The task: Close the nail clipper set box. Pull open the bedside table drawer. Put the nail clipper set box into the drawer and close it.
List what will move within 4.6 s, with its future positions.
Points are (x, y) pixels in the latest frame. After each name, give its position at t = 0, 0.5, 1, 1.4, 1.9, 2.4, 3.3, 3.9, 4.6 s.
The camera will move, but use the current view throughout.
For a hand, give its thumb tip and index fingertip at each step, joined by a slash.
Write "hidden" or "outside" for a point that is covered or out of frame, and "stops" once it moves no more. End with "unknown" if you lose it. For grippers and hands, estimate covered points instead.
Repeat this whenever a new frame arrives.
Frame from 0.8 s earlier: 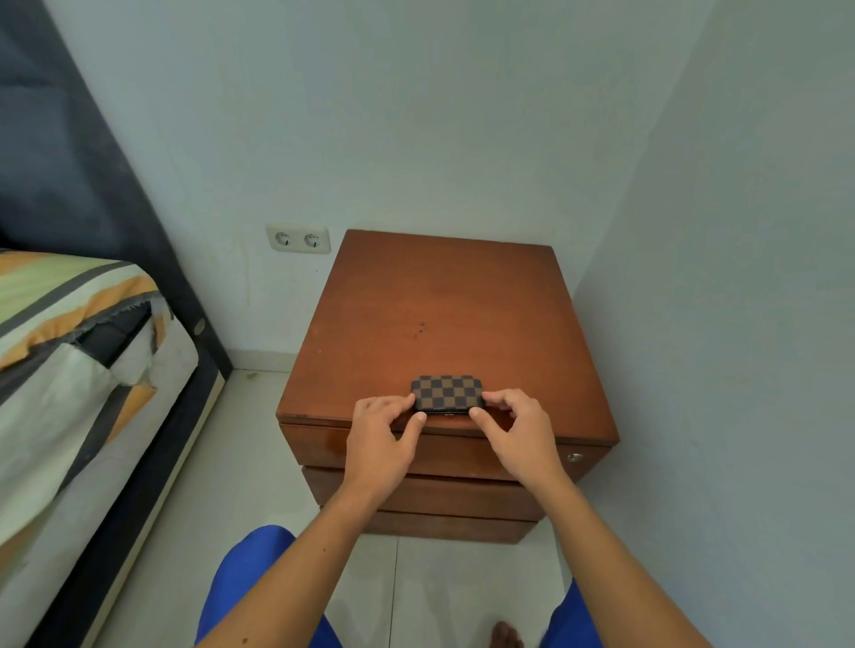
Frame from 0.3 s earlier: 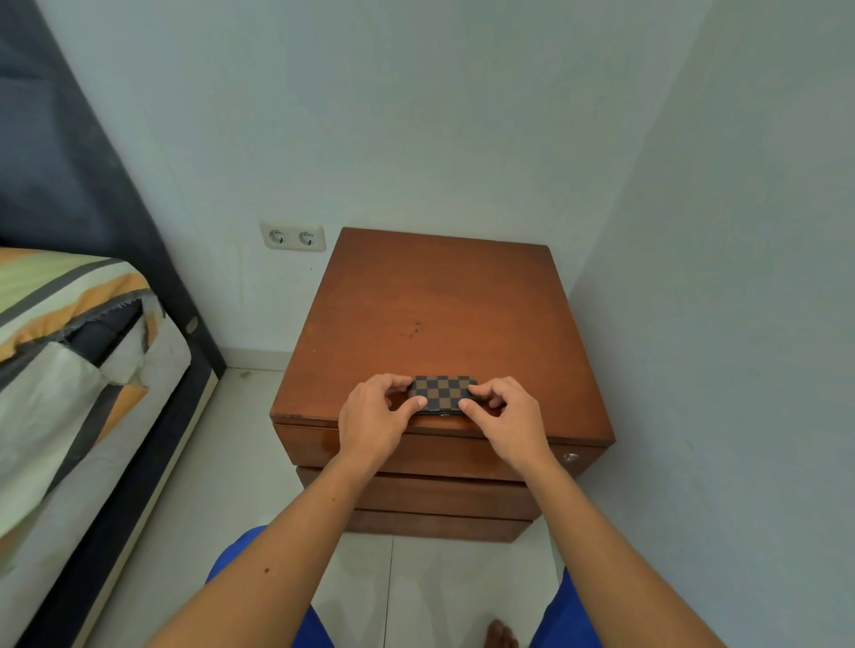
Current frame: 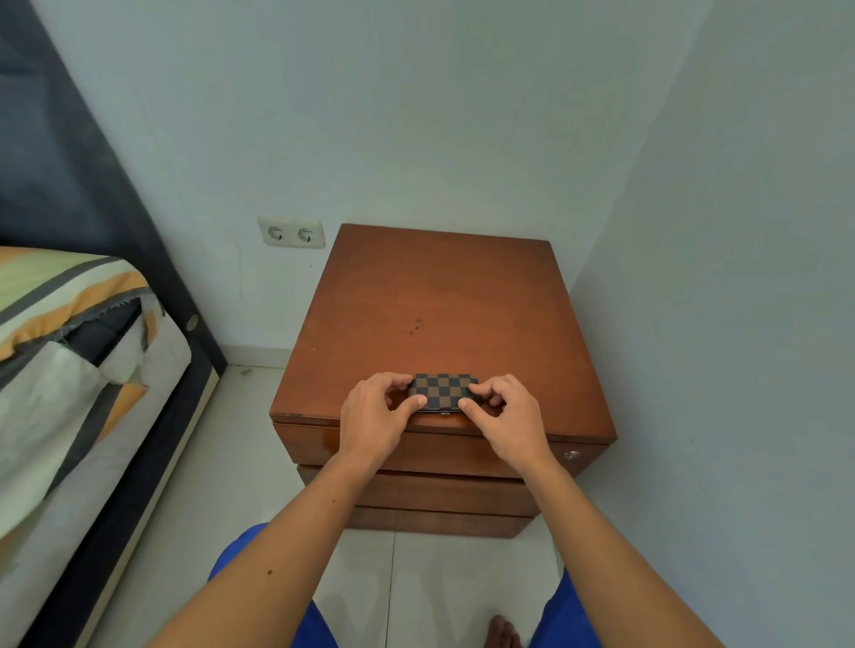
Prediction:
brown checkered nail clipper box: (442, 393) (444, 393) (444, 393) (444, 393) (444, 393) (444, 393) (438, 392) (426, 492) (422, 499)
wooden bedside table drawer: (442, 453) (442, 453) (442, 462) (441, 496) (439, 572) stops
left hand: (422, 394)/(410, 376) (340, 421)/(291, 375) (317, 442)/(284, 427) (303, 483)/(268, 467) (271, 582)/(235, 554) (278, 538)/(251, 504) (394, 368)/(379, 333) stops
right hand: (463, 403)/(470, 394) (533, 442)/(591, 391) (560, 458)/(596, 444) (573, 501)/(611, 481) (601, 608)/(634, 576) (582, 563)/(625, 516) (433, 418)/(441, 367) (423, 526)/(428, 467) (419, 590)/(419, 493)

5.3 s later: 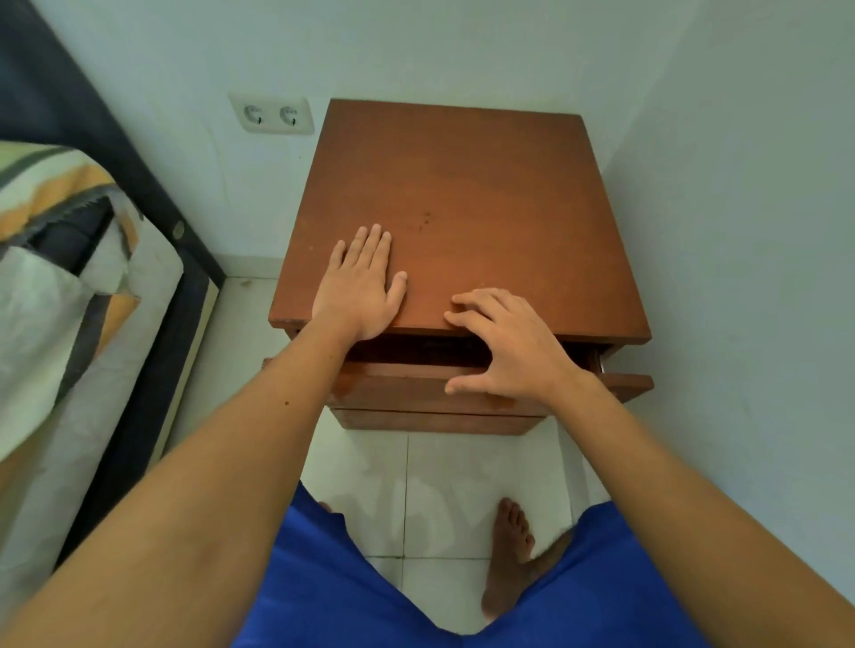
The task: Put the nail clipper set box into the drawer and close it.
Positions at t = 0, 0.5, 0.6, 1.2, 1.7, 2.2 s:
wooden bedside table drawer: (448, 386) (449, 360) stops
right hand: (444, 384)/(449, 312) (445, 337)/(457, 315) (453, 305)/(462, 293) (485, 266)/(507, 236) (487, 266)/(506, 236) (494, 278)/(506, 251)

